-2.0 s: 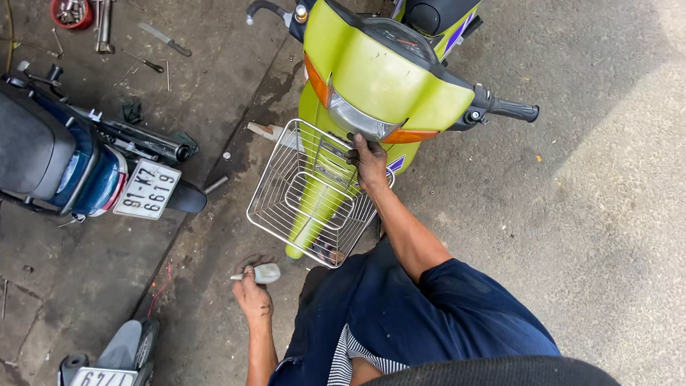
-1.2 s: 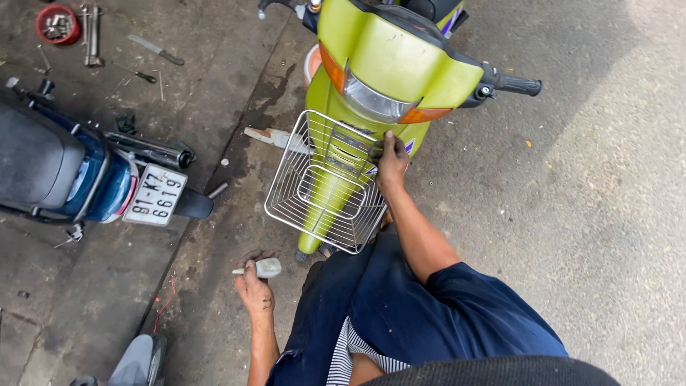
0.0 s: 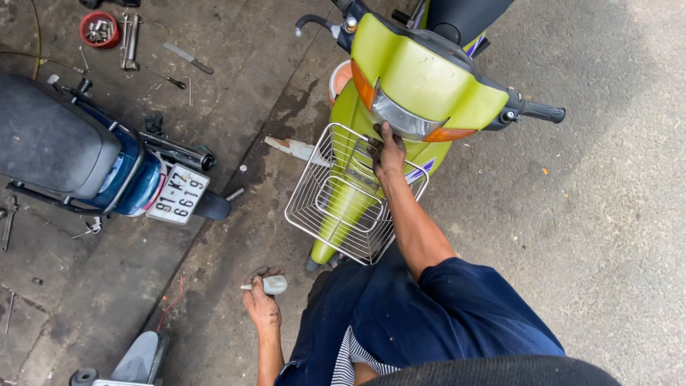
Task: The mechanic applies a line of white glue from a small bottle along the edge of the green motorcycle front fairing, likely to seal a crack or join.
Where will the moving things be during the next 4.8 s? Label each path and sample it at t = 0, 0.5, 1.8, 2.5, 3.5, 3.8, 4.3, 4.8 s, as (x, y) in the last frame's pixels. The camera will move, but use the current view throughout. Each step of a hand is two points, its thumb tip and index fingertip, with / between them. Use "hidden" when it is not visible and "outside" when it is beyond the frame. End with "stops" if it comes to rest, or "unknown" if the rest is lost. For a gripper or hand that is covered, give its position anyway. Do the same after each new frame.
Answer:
small white glue bottle: (271, 285) (258, 292) (293, 276) (506, 224) (621, 25) outside outside outside
left hand: (257, 283)/(266, 274) (242, 292)/(251, 282) (281, 270)/(290, 264) (513, 218)/(505, 202) (386, 127)/(371, 164) (422, 122)/(384, 157) (440, 127)/(404, 152) (438, 139)/(420, 143)
right hand: (387, 125)/(383, 127) (359, 94)/(352, 96) (370, 208)/(375, 217) (497, 243)/(501, 221) (618, 40)/(621, 23) (633, 11)/outside (635, 8)/outside (623, 5)/outside

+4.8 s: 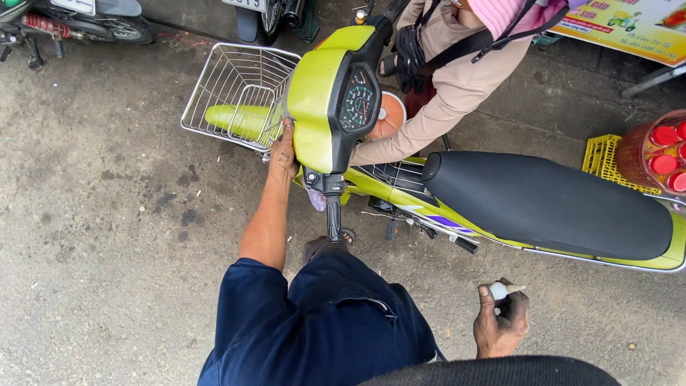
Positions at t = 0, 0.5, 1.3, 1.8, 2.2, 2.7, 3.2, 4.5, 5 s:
small white glue bottle: (499, 291) (499, 305) (484, 306) (436, 301) (426, 310) (471, 345) outside outside outside
left hand: (291, 125)/(301, 130) (291, 137)/(303, 128) (279, 124)/(280, 132) (327, 90)/(311, 62) (333, 57)/(323, 45) (213, 128)/(209, 132) (412, 294)/(400, 286) outside/(685, 262) (638, 191)/(627, 195)
right hand: (484, 294)/(503, 289) (483, 308)/(502, 304) (468, 309)/(488, 302) (419, 301)/(440, 299) (408, 307)/(432, 307) (455, 339)/(473, 343) outside outside outside

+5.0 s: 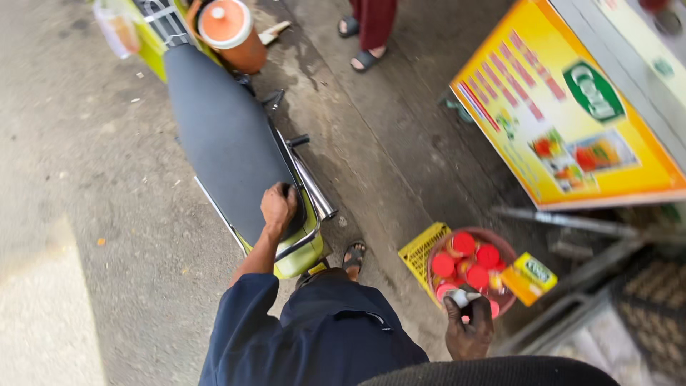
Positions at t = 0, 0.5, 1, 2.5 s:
small white glue bottle: (460, 298) (456, 168) (498, 85) (598, 38)
left hand: (294, 189)/(293, 192) (164, 27)/(147, 25) (366, 162)/(359, 173) outside
right hand: (450, 304)/(465, 301) (452, 179)/(459, 160) (493, 97)/(498, 83) (592, 28)/(605, 32)

